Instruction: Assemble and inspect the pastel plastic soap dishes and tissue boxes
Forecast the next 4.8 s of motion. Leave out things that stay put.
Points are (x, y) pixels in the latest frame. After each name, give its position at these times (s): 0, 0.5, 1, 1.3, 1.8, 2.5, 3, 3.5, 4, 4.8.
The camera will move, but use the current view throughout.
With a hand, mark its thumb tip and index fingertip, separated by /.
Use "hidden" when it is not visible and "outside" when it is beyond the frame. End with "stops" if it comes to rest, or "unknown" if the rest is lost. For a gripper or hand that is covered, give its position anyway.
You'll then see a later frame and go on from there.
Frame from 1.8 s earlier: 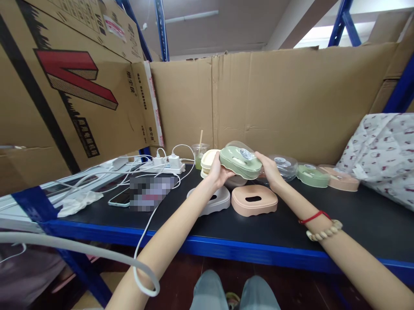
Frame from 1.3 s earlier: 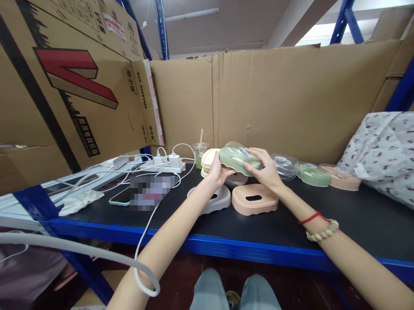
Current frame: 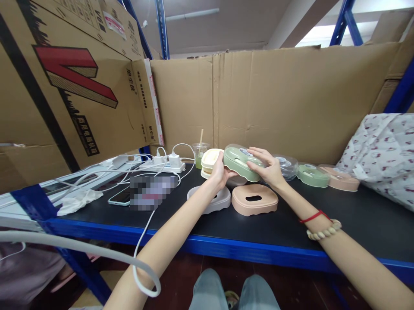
green soap dish with clear lid: (243, 163) (243, 162) (243, 161) (243, 161) (242, 159) (242, 159) (243, 157) (244, 153) (275, 143) (323, 163)
left hand: (221, 152)/(232, 152) (233, 150)/(235, 153) (222, 152)/(233, 152) (224, 153)/(234, 152) (224, 154)/(233, 153) (224, 154)/(231, 152) (223, 151)/(232, 152) (230, 145)/(234, 148) (222, 146)/(233, 149) (222, 151)/(228, 150)
right hand: (246, 163)/(245, 153) (246, 161)/(243, 153) (248, 158)/(248, 151) (249, 157)/(248, 152) (252, 157)/(250, 151) (248, 160)/(249, 152) (254, 154)/(255, 146) (254, 156)/(256, 144) (298, 141)/(291, 140) (317, 161)/(340, 164)

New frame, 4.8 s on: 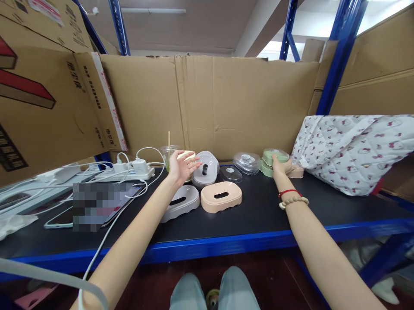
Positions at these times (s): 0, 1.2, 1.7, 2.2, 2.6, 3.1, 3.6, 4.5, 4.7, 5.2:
lavender soap dish base: (205, 168) (205, 168) (205, 168) (205, 168) (205, 169) (212, 154) (235, 144) (219, 150) (212, 154) (211, 155)
cream soap dish insert: (183, 158) (183, 158) (183, 158) (183, 158) (183, 158) (183, 158) (185, 162) (190, 153) (197, 150) (198, 152)
left hand: (186, 153)/(193, 151) (201, 169)/(195, 160) (198, 171)/(188, 178) (195, 173)/(191, 175) (194, 173)/(196, 172) (199, 159)/(200, 153) (185, 162)/(176, 157) (179, 155)/(176, 147) (193, 154)/(190, 145) (207, 158)/(203, 156)
right hand: (271, 156)/(288, 157) (236, 162)/(233, 162) (228, 174)/(227, 174) (226, 178)/(225, 177) (216, 170)/(220, 178) (216, 163)/(221, 149) (236, 153)/(240, 148) (224, 154)/(222, 156) (218, 158)/(217, 158) (215, 158)/(222, 147)

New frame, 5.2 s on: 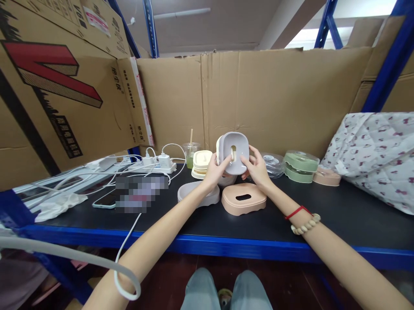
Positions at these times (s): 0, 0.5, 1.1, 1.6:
lavender soap dish base: (234, 153) (236, 160) (234, 165) (230, 157)
cream soap dish insert: (219, 150) (231, 159) (234, 165) (230, 157)
right hand: (239, 157)/(245, 145) (243, 154)/(241, 149) (242, 154)/(239, 150) (236, 159)/(234, 156)

